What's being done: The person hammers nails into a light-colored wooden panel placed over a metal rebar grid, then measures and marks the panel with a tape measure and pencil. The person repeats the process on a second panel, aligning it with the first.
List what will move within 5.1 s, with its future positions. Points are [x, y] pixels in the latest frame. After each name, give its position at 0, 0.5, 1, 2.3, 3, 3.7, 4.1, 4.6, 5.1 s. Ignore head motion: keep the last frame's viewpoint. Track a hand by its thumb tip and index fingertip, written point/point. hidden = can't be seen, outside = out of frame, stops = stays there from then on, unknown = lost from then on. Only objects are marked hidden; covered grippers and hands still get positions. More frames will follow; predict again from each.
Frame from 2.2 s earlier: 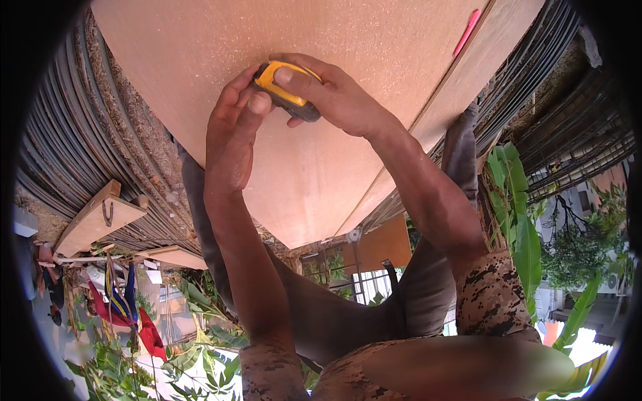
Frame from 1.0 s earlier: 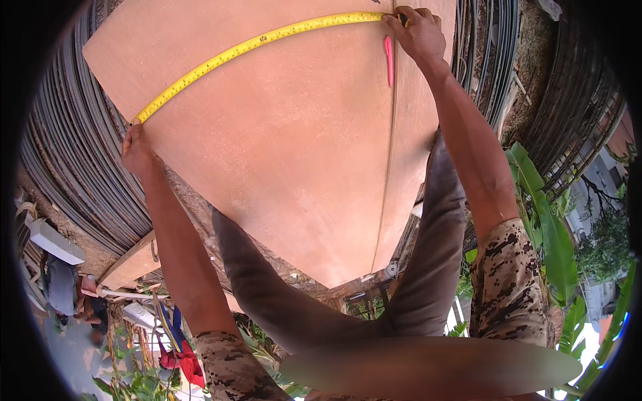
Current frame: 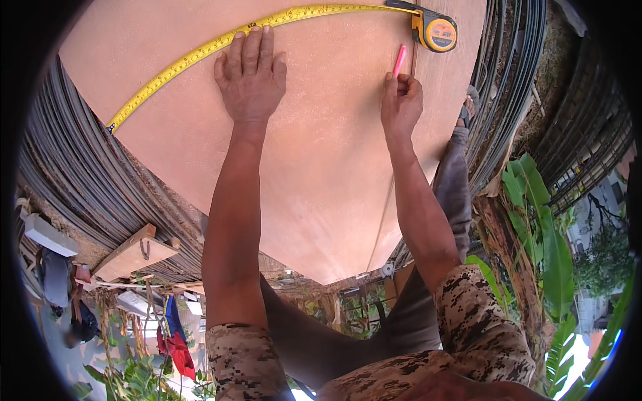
yellow and black tape measure: [436, 32] [436, 32] [436, 32] [436, 32] [436, 32] [436, 32] [423, 18] [420, 18] [416, 20]
pink pen: [399, 63] [376, 16] [359, 27] [358, 30] [358, 28] [431, 83] [416, 30] [405, 28] [402, 31]
left hand: [280, 54]/[269, 30] [280, 54]/[270, 26] [280, 55]/[269, 27] [279, 56]/[267, 29] [278, 55]/[267, 29] [279, 57]/[266, 29] [277, 59]/[268, 32] [122, 130]/[115, 130] [113, 131]/[119, 126]
right hand: [389, 77]/[399, 78] [342, 11]/[334, 12] [311, 23]/[321, 19] [308, 26]/[320, 24] [307, 27]/[318, 24] [395, 38]/[409, 25] [401, 16]/[410, 8] [398, 16]/[405, 11] [393, 19]/[402, 14]

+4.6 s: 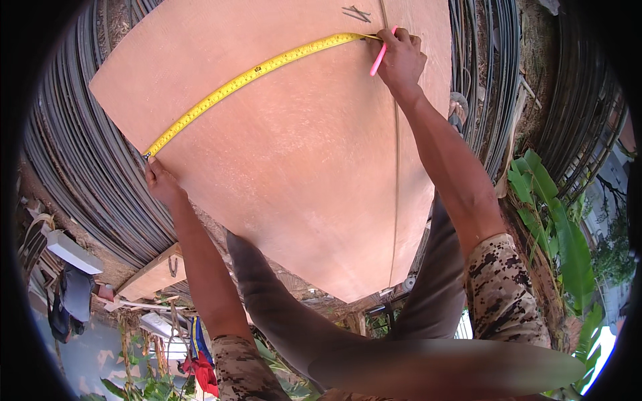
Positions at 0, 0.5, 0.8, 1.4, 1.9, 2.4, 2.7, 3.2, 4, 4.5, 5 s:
left hand: [154, 158]/[146, 157] [146, 158]/[150, 154] [143, 157]/[151, 155] [144, 157]/[158, 156] [145, 159]/[160, 157] [149, 161]/[162, 160] unknown

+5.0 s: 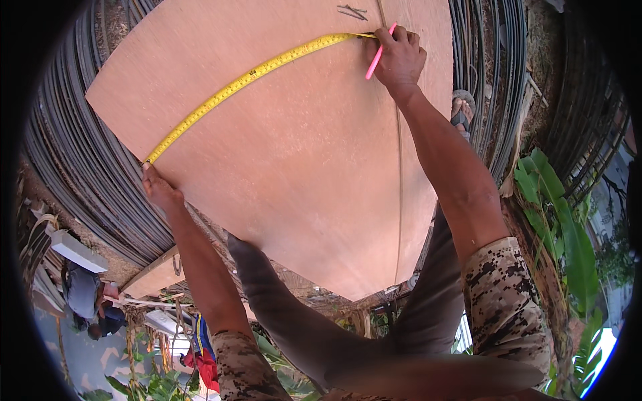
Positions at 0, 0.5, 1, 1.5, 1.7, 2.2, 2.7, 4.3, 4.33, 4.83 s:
yellow and black tape measure: [389, 42] [391, 41] [390, 41] [389, 41] [388, 40] [387, 35] [385, 30] [378, 23] [378, 24] [377, 15]
pink pen: [378, 54] [381, 53] [378, 53] [378, 53] [378, 52] [376, 48] [373, 43] [369, 36] [368, 35] [365, 24]
left hand: [146, 167]/[150, 164] [146, 164]/[150, 160] [146, 163]/[149, 160] [146, 162]/[154, 156] [145, 161]/[155, 155] [144, 160]/[152, 156] [143, 155]/[152, 151] [242, 280]/[219, 281] [259, 291]/[228, 290] [268, 288]/[232, 292]
right hand: [372, 44]/[378, 38] [373, 41]/[379, 34] [372, 43]/[377, 36] [371, 43]/[377, 34] [370, 42]/[377, 34] [369, 38]/[376, 31] [366, 33]/[374, 27] [361, 26]/[367, 19] [360, 25]/[367, 18] [358, 15]/[365, 9]

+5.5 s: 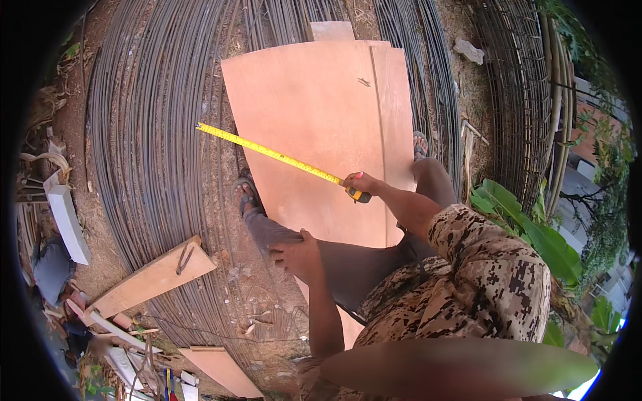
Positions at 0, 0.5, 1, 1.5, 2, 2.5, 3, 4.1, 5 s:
yellow and black tape measure: [358, 193] [334, 231] [286, 287] [279, 338] [233, 334] [280, 366] [291, 394] [404, 343] [391, 285]
pink pen: [355, 181] [337, 235] [309, 307] [293, 360] [233, 350] [274, 384] [297, 400] [409, 352] [390, 301]
left hand: [302, 235]/[268, 247] [247, 296]/[234, 290] [163, 266]/[156, 263] [408, 283]/[404, 268] [370, 279]/[367, 270] [371, 363]/[370, 360] [360, 334]/[356, 334] [343, 363]/[337, 363] [351, 320]/[352, 318]
right hand: [340, 183]/[344, 187] [308, 240]/[310, 234] [296, 314]/[296, 306] [304, 352]/[297, 349] [250, 338]/[248, 334] [290, 370]/[289, 367] [302, 394]/[298, 393] [407, 353]/[407, 351] [387, 300]/[390, 297]

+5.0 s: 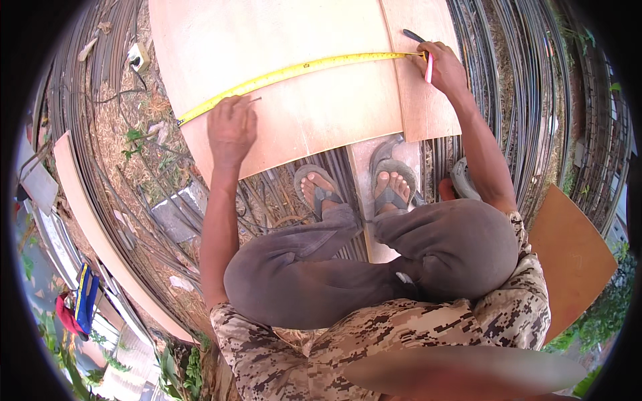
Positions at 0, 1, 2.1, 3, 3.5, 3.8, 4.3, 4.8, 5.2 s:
yellow and black tape measure: [429, 57] [426, 48] [426, 48] [426, 48] [426, 48] [426, 48] [426, 48] [413, 27] [415, 30]
pink pen: [429, 67] [373, 73] [367, 56] [364, 49] [362, 46] [359, 43] [393, 37] [413, 38] [409, 39]
metal nail: [252, 100] [235, 86] [235, 86] [235, 86] [235, 86] [235, 86] [235, 86] [235, 86] [229, 75]
left hand: [248, 108]/[243, 94] [327, 82]/[319, 60] [323, 75]/[315, 54] [319, 69]/[310, 50] [317, 66]/[307, 47] [315, 64]/[307, 45] [311, 61]/[302, 42] [300, 62]/[292, 40] [238, 85]/[232, 73]
right hand: [414, 56]/[422, 49] [346, 65]/[345, 57] [337, 56]/[341, 53] [332, 49]/[337, 49] [329, 46]/[335, 45] [328, 45]/[332, 44] [359, 23]/[363, 22] [397, 28]/[406, 20] [401, 30]/[409, 23]

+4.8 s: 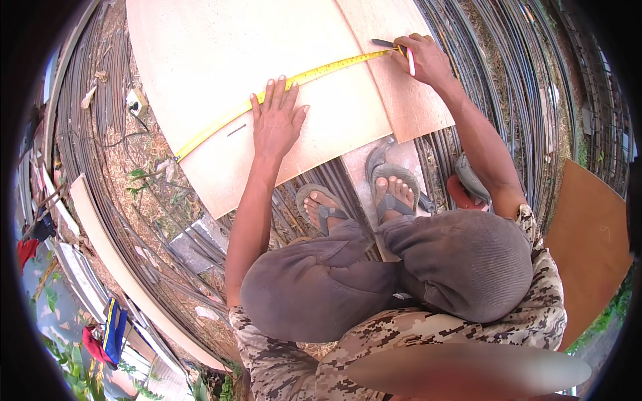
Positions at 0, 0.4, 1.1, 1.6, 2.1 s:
yellow and black tape measure: [408, 51] [411, 54] [410, 65] [389, 98] [456, 62]
pink pen: [410, 61] [407, 63] [415, 70] [383, 89] [464, 53]
metal nail: [237, 130] [237, 130] [159, 176] [148, 180] hidden
left hand: [304, 108]/[292, 86] [247, 140]/[240, 129] [175, 164]/[173, 164] [165, 156]/[168, 150] [210, 67]/[213, 67]
right hand: [393, 54]/[400, 44] [397, 55]/[403, 45] [394, 71]/[399, 62] [363, 105]/[373, 88] [449, 49]/[463, 56]

